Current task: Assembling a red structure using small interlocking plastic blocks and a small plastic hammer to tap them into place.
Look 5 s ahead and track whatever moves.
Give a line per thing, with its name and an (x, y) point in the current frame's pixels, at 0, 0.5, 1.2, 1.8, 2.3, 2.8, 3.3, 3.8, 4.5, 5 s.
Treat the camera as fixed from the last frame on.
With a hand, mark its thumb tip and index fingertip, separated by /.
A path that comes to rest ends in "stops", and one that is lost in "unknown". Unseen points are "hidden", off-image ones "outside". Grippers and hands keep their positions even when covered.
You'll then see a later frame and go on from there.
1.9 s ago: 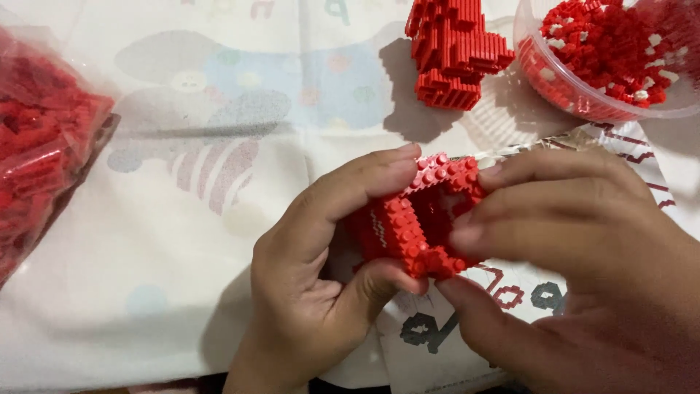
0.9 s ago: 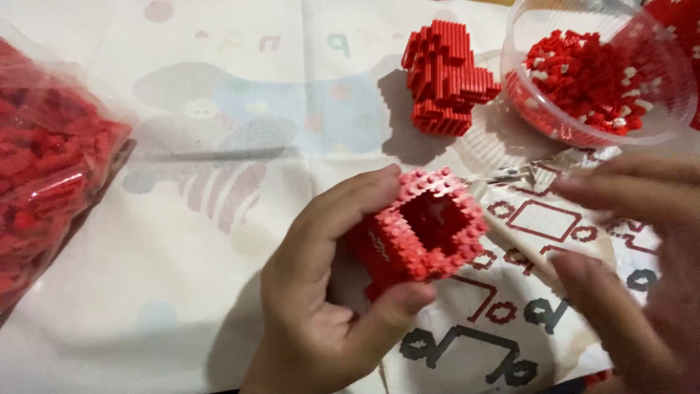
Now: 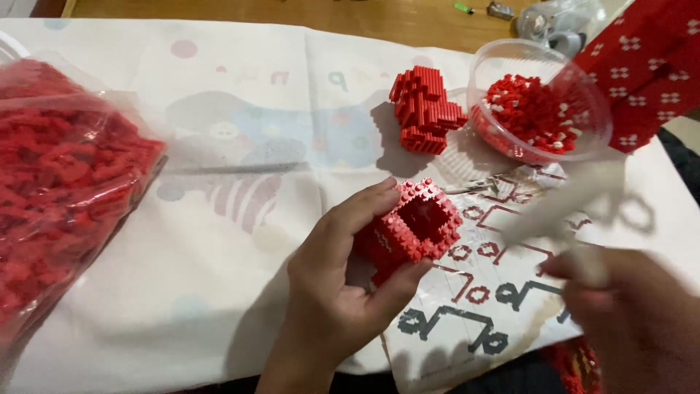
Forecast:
hollow red block structure: (413, 227) (410, 233) (417, 231) (413, 231) (419, 232) (422, 231) (427, 232) (424, 232) (424, 235) (433, 234)
small white plastic hammer: (569, 230) (695, 271) (660, 250) (508, 268) outside (511, 279) (511, 278) (511, 276) (532, 270) (587, 218)
left hand: (422, 263)/(392, 196) (422, 266)/(393, 206) (426, 266)/(398, 204) (428, 266)/(399, 206) (431, 270)/(404, 207) (433, 272)/(408, 206) (433, 276)/(406, 211) (435, 279)/(409, 213) (432, 273)/(410, 207) (432, 278)/(407, 214)
right hand: (598, 292)/(575, 281) (617, 336)/(615, 324) (635, 337)/(610, 314) (563, 330)/(545, 304) outside/(674, 340) (540, 338)/(542, 330) (553, 375)/(529, 313) (535, 304)/(515, 283) (588, 356)/(586, 367) (614, 366)/(594, 354)

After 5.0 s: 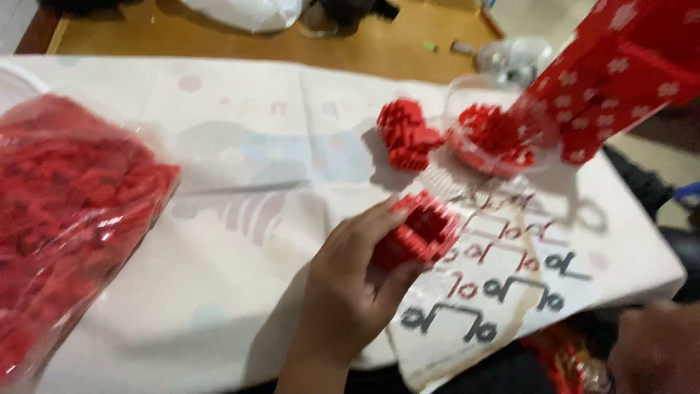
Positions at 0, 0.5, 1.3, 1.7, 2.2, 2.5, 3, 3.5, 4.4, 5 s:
hollow red block structure: (419, 232) (414, 233) (378, 204) (387, 200) (395, 199) (396, 212) (399, 228) (406, 225) (255, 291) (238, 236)
small white plastic hammer: (545, 217) (613, 125) (458, 218) (462, 216) (462, 216) (462, 216) (462, 216) (462, 216) hidden hidden
left hand: (420, 269)/(397, 217) (417, 267)/(396, 213) (394, 234)/(346, 194) (397, 233)/(354, 190) (400, 235)/(362, 189) (413, 242)/(350, 181) (424, 264)/(378, 186) (425, 263)/(385, 182) (250, 338)/(279, 211) (253, 267)/(225, 178)
right hand: (584, 350)/(567, 342) (608, 220)/(610, 260) (473, 236)/(476, 250) (419, 271)/(417, 276) (421, 287)/(413, 279) (437, 275)/(433, 269) (524, 135)/(517, 133) (452, 125)/(450, 113) (210, 184)/(143, 177) (248, 155)/(195, 158)

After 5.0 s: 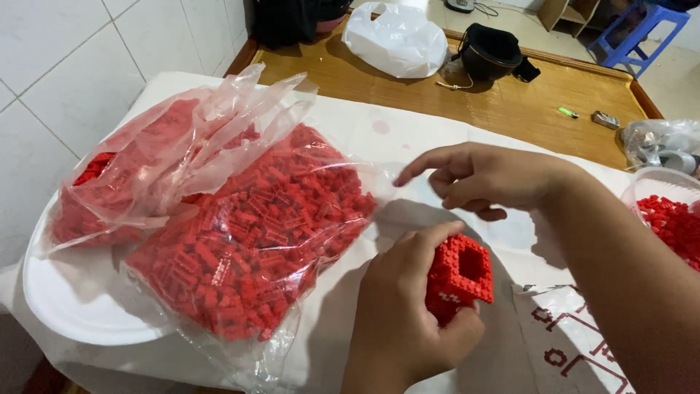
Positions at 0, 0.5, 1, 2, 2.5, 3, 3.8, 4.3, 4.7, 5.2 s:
hollow red block structure: (458, 277) (453, 275) (459, 272) (461, 272) (463, 269) (465, 271) (468, 274) (558, 317) (611, 329) (610, 339)
single small red brick: hidden hidden (464, 129) (464, 129) (464, 129) (464, 129) hidden hidden (696, 342) (677, 335)
left hand: (466, 307)/(458, 226) (462, 310)/(456, 224) (466, 304)/(458, 221) (470, 302)/(461, 219) (473, 300)/(463, 216) (471, 303)/(464, 220) (475, 305)/(469, 223) (540, 354)/(567, 260) (589, 368)/(613, 292) outside/(601, 297)
right hand: (445, 203)/(396, 194) (413, 214)/(357, 210) (399, 229)/(338, 214) (448, 202)/(396, 197) (424, 214)/(374, 210) (462, 126)/(445, 130) (444, 166)/(445, 168) (626, 251)/(614, 247) (666, 359)/(666, 335) (634, 359)/(663, 332)

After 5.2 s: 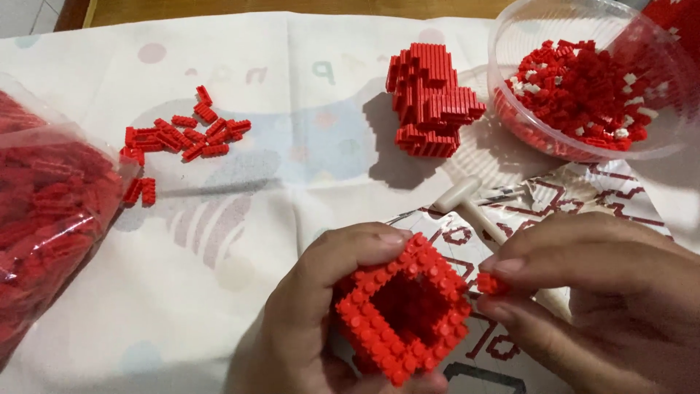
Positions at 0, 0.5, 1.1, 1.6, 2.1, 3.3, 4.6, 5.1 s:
hollow red block structure: (404, 308) (411, 311) (410, 307) (413, 296) (412, 288) (404, 282) (364, 231) (377, 234)
single small red brick: (489, 283) (475, 295) (471, 298) hidden hidden (446, 314) (480, 306) (450, 302)
left hand: (439, 389)/(392, 242) (439, 385)/(386, 238) (447, 376)/(399, 238) (449, 371)/(398, 222) (442, 349)/(395, 318) (388, 333)/(373, 323) (388, 282)/(318, 257) (401, 291)/(346, 270)
right hand: (479, 305)/(505, 263) (493, 311)/(486, 282) (486, 322)/(493, 292) unknown

